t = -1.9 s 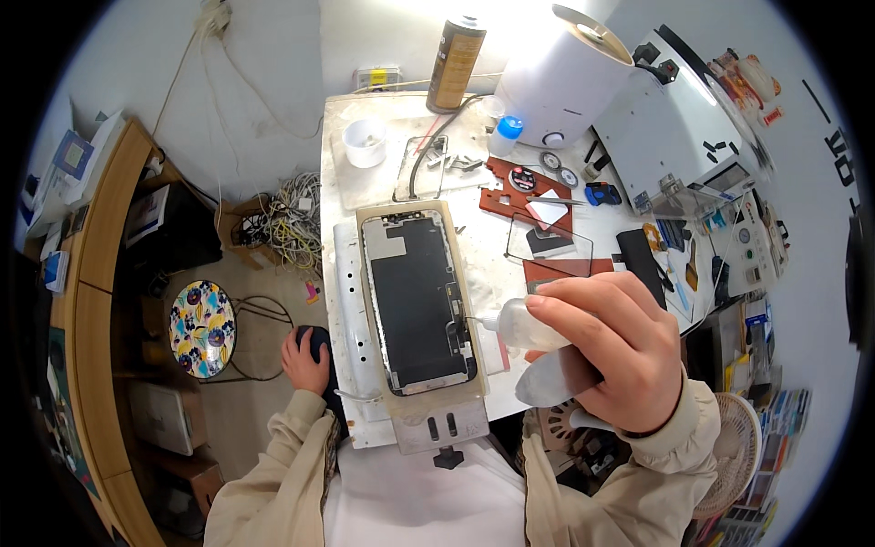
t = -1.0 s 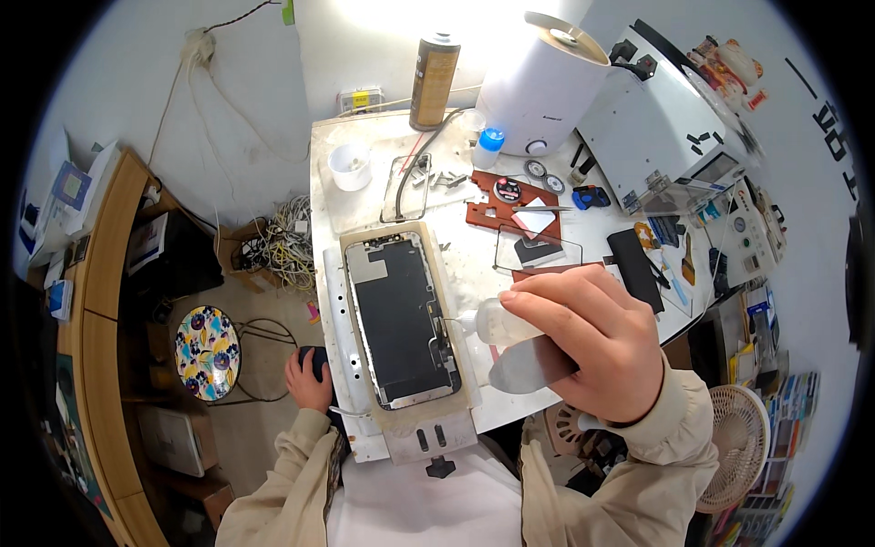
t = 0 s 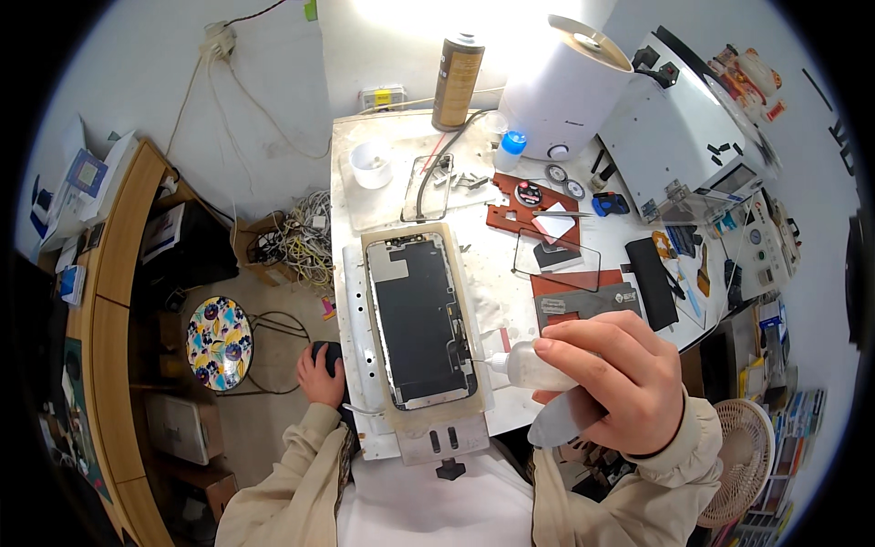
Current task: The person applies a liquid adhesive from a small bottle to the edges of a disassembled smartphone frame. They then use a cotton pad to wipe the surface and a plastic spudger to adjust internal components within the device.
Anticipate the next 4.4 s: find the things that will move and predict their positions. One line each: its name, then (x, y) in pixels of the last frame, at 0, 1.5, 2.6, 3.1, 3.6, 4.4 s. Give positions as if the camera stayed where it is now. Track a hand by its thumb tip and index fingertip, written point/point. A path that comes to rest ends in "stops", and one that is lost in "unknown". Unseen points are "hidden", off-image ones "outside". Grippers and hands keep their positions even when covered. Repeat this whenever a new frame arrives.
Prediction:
small clear squeeze bottle with needle tip: (539, 365) (536, 374) (547, 386) (542, 391) (539, 392) (483, 402)
thin flat metal pry blade: (562, 418) (563, 423) (582, 434) (578, 441) (575, 442) (522, 457)
right hand: (570, 383)/(544, 344) (567, 388)/(541, 352) (572, 400)/(549, 364) (564, 404)/(544, 371) (557, 406)/(544, 373) (508, 420)/(481, 386)

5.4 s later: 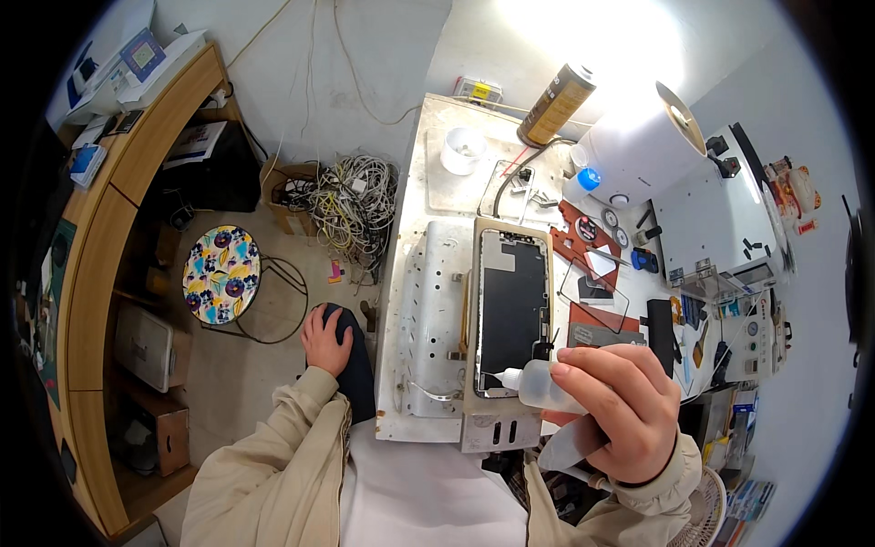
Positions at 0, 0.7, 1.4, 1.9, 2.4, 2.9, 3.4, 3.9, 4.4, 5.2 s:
small clear squeeze bottle with needle tip: (548, 386) (552, 385) (650, 355) (647, 281) stops
thin flat metal pry blade: (570, 444) (580, 439) (664, 366) (652, 285) (652, 289) (649, 279) (603, 279) (609, 289) (673, 305) (625, 329)
right hand: (563, 407)/(559, 367) (565, 401)/(569, 363) (644, 355)/(648, 338) (633, 279)/(652, 272) (642, 277)/(667, 273) (653, 290)/(633, 284) (581, 277)/(601, 255) (583, 290)/(613, 267) (667, 288)/(677, 286) (616, 335)/(637, 302)

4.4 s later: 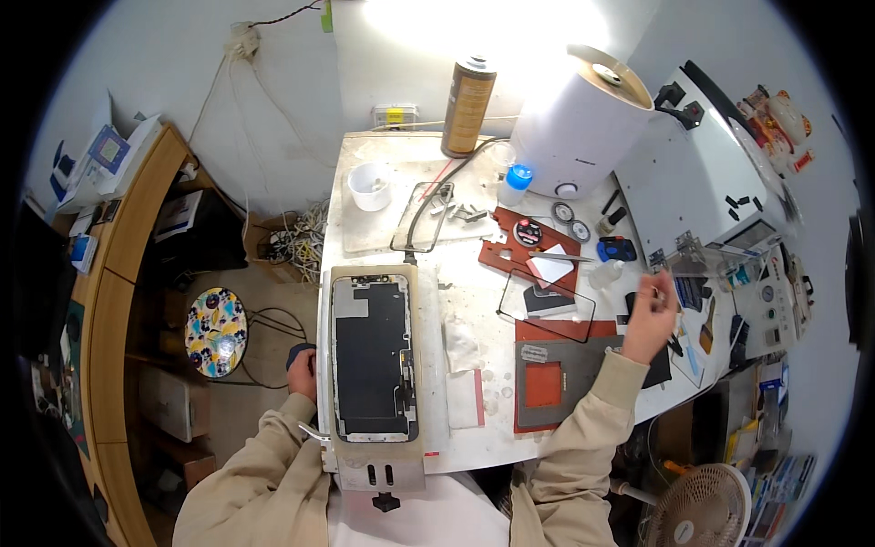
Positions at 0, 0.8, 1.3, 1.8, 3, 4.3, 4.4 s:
thin flat metal pry blade: (656, 295) (570, 346) (534, 355) (653, 303) (393, 321) (392, 299) (392, 299)
right hand: (645, 277)/(659, 271) (561, 353)/(580, 311) (534, 377)/(540, 341) (637, 298)/(646, 288) (418, 346)/(379, 320) (412, 326)/(379, 297) (412, 328)/(379, 299)

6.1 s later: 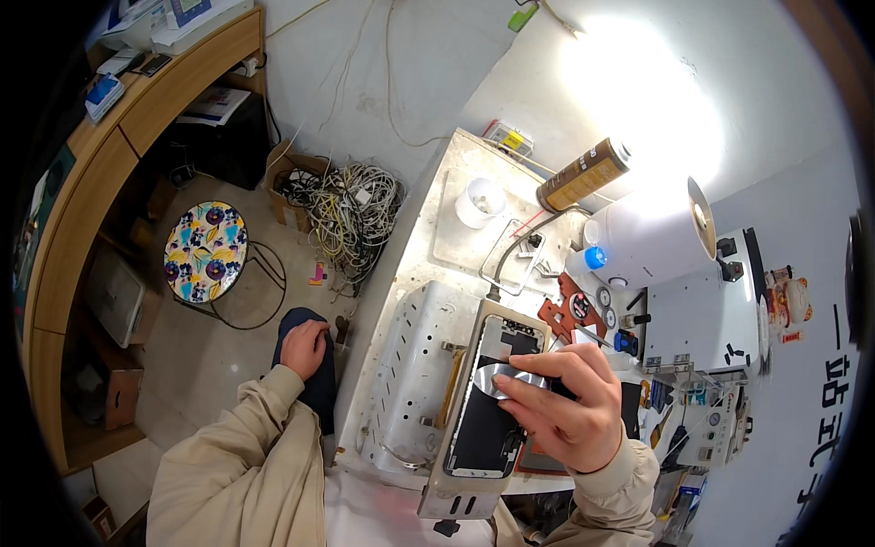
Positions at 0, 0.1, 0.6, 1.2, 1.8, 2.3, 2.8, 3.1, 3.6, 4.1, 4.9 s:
thin flat metal pry blade: (506, 380) (506, 380) (506, 382) (500, 383) (499, 387) (500, 381) (500, 374) (500, 369) (501, 359) (505, 358) (498, 389)
right hand: (511, 405)/(504, 382) (510, 404)/(502, 380) (510, 394)/(525, 361) (494, 390)/(525, 394) (499, 374)/(508, 387) (496, 367)/(505, 381) (498, 357)/(507, 378) (497, 356)/(504, 370) (497, 344)/(507, 362) (504, 344)/(512, 356) (495, 376)/(503, 382)

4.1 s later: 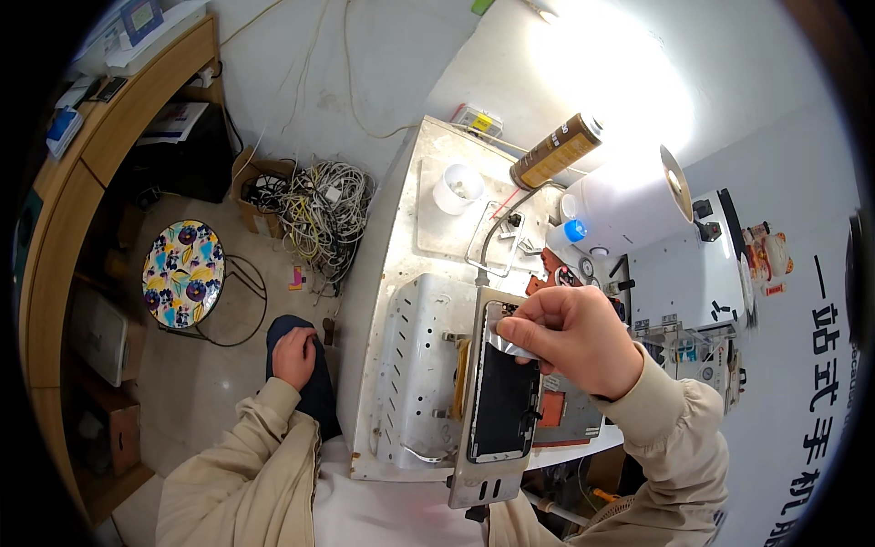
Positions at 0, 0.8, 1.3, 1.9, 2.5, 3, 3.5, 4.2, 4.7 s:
thin flat metal pry blade: (506, 341) (504, 372) (503, 381) (502, 397) (500, 411) (498, 419) (497, 426) stops
right hand: (504, 328)/(511, 338) (500, 360)/(507, 364) (499, 370)/(504, 374) (493, 387)/(504, 391) (491, 401)/(504, 406) (490, 413)/(507, 417) (489, 420)/(502, 422) (491, 425)/(499, 420) (485, 427)/(501, 420)

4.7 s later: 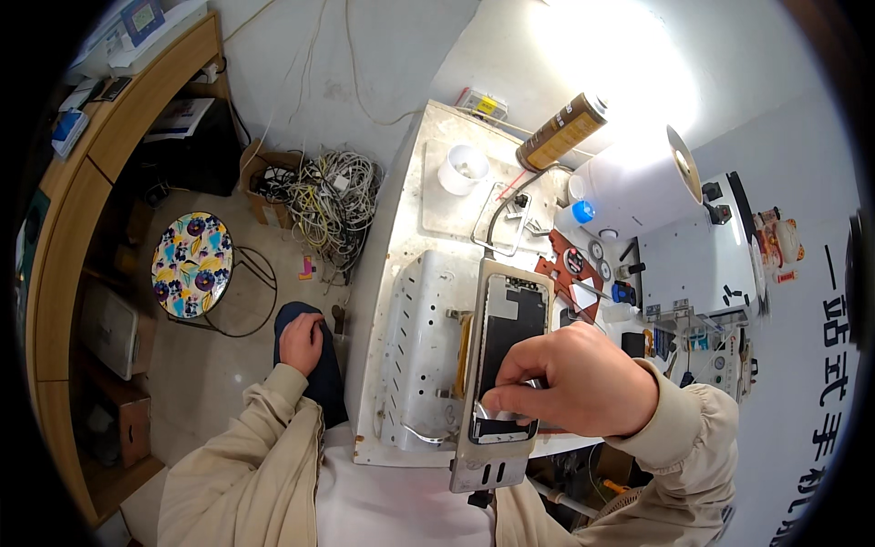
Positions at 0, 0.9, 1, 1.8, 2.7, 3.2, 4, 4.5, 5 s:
thin flat metal pry blade: (500, 412) (507, 369) (507, 363) (511, 333) (512, 299) (520, 303) (508, 294) (507, 298) (507, 303)
right hand: (489, 406)/(506, 400) (496, 356)/(508, 369) (499, 347)/(511, 361) (502, 316)/(511, 330) (506, 277)/(511, 298) (505, 323)/(518, 281) (514, 325)/(513, 296) (515, 327)/(515, 299) (515, 337)/(516, 309)

